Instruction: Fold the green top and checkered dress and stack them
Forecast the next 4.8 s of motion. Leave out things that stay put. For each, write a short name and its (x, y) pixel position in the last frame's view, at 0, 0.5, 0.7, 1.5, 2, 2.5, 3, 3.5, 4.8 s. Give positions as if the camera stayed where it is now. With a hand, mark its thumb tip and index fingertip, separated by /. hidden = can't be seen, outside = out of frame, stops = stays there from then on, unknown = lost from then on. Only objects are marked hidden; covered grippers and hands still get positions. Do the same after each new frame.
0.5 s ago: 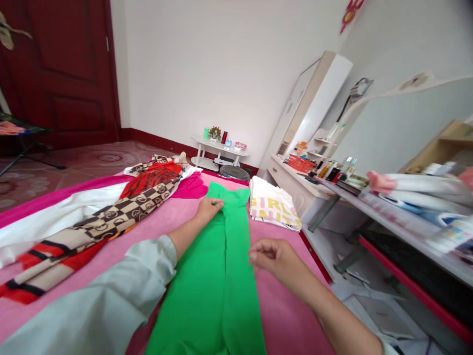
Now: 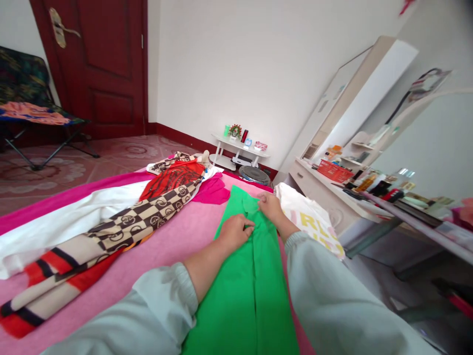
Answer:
green top: (248, 271) (248, 271) (245, 273) (240, 305) (238, 314) (233, 299) (244, 274) (244, 262) (249, 264)
left hand: (252, 228)/(256, 226) (251, 223)/(255, 219) (246, 219)/(248, 210) (246, 223)/(248, 213) (261, 252)/(263, 250) (251, 244)/(254, 238) (245, 226)/(249, 221) (244, 230)/(247, 229) (249, 223)/(246, 227)
right hand: (260, 203)/(256, 196) (258, 196)/(255, 195) (254, 197)/(253, 193) (257, 264)/(265, 273) (271, 332)/(271, 339) (247, 332)/(241, 340) (265, 214)/(260, 209) (244, 201)/(241, 193) (269, 199)/(268, 195)

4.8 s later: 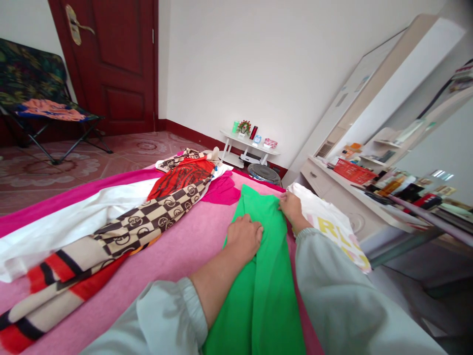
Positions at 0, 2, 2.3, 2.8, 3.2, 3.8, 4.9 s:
green top: (260, 271) (299, 304) (265, 268) (272, 342) (248, 295) (243, 303) (254, 315)
left hand: (262, 228)/(258, 232) (262, 286)/(252, 283) (252, 266)/(248, 259) outside (228, 237)/(230, 227) (247, 222)/(248, 222) (272, 250)/(269, 231)

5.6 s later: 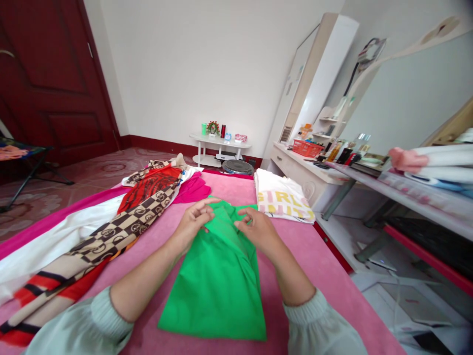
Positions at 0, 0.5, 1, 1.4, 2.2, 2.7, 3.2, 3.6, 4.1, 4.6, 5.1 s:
green top: (220, 270) (220, 270) (224, 269) (221, 272) (223, 270) (223, 270) (223, 256) (223, 257) (227, 253) (226, 251) (225, 260)
left hand: (217, 215)/(219, 201) (217, 209)/(221, 201) (208, 225)/(199, 227) (221, 245)/(227, 234) (224, 220)/(225, 225) (214, 227)/(211, 227) (214, 207)/(210, 202) (225, 226)/(223, 210) (247, 275)/(244, 236) (234, 321)/(239, 262) (216, 348)/(224, 281)
right hand: (236, 224)/(235, 217) (241, 222)/(239, 221) (249, 223)/(250, 211) (227, 240)/(223, 232) (245, 213)/(241, 213) unknown

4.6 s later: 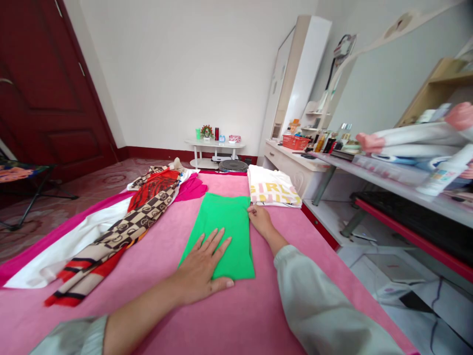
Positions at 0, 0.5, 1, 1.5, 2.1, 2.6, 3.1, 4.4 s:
green top: (223, 235) (221, 236) (217, 242) (219, 240) (224, 247) (223, 249) (224, 245) (221, 233)
left hand: (231, 282)/(233, 239) (217, 299)/(221, 254) (180, 283)/(190, 282) (221, 230)/(220, 215) (206, 196)/(202, 194) (208, 208)/(200, 207) (208, 200)/(207, 192) (214, 280)/(229, 272)
right hand: (252, 213)/(247, 211) (243, 305)/(238, 272) (249, 282)/(243, 285) (222, 236)/(220, 219) (246, 199)/(246, 195) (240, 207)/(245, 200) (248, 202)/(246, 199) (250, 232)/(245, 234)

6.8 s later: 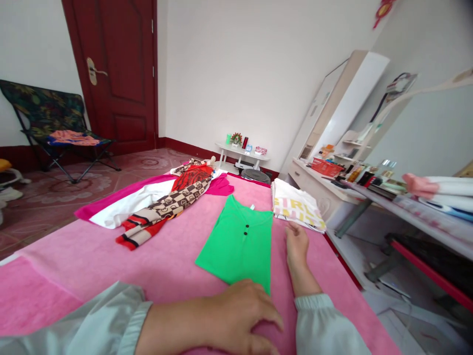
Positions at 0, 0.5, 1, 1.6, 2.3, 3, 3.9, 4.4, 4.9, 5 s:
green top: (240, 244) (241, 243) (240, 238) (240, 237) (238, 253) (237, 250) stops
left hand: outside/(285, 342) (219, 205)/(216, 212) unknown

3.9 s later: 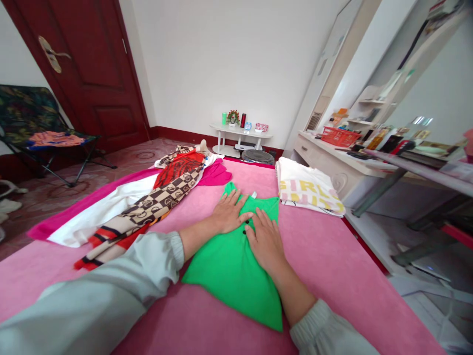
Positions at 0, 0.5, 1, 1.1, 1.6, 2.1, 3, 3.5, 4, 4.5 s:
green top: (239, 251) (237, 252) (240, 247) (240, 251) (241, 252) (261, 245) (314, 170) (305, 181) stops
left hand: (252, 215)/(247, 196) (213, 268)/(223, 240) (196, 242)/(202, 232) (207, 235)/(206, 224) (219, 258)/(220, 244) (273, 282)/(277, 271) (238, 209)/(241, 208) stops
right hand: (247, 227)/(249, 214) (249, 227)/(250, 215) (277, 221)/(278, 211) (276, 225)/(278, 220) (264, 239)/(268, 222) (264, 219)/(263, 219) (315, 155)/(311, 147) (314, 179)/(322, 186) (317, 172)/(324, 175) (310, 179)/(318, 171)

